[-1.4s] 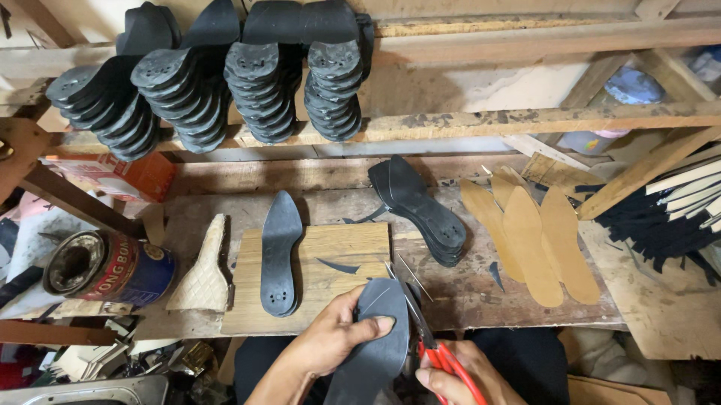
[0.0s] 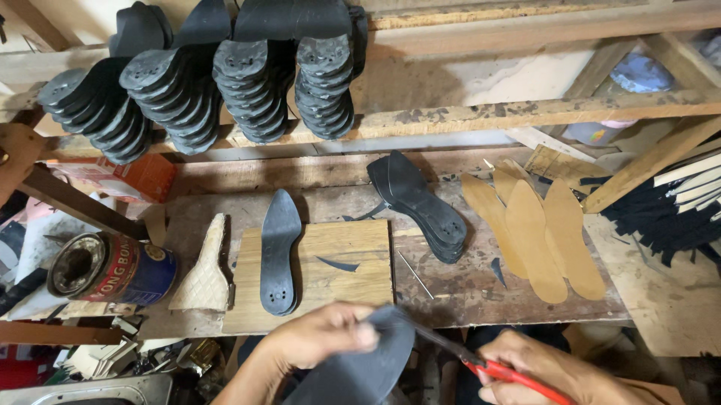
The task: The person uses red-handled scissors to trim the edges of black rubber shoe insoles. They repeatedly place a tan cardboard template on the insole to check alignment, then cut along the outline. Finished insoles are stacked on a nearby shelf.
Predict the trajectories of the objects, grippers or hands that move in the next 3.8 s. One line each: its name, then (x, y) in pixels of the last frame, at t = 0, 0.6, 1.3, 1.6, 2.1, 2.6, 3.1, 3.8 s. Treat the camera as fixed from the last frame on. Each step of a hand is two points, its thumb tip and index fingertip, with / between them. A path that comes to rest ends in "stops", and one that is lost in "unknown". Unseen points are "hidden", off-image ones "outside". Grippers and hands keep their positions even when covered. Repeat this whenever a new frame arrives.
black rubber insole: (344, 377) (323, 279) (327, 285) (331, 285) (337, 292) (336, 310) (341, 330) (346, 338)
red-handled scissors: (473, 359) (440, 342) (445, 356) (449, 361) (449, 368) (457, 391) outside (448, 401)
left hand: (378, 341)/(398, 325) (377, 284)/(376, 272) (378, 303)/(377, 286) (381, 304)/(379, 287) (385, 317)/(387, 305) (383, 339)/(384, 323) (389, 367)/(391, 349) (393, 374)/(397, 358)
right hand: (487, 395)/(508, 385) (436, 377)/(447, 380) (443, 393)/(456, 389) (457, 385)/(461, 393) outside outside outside outside

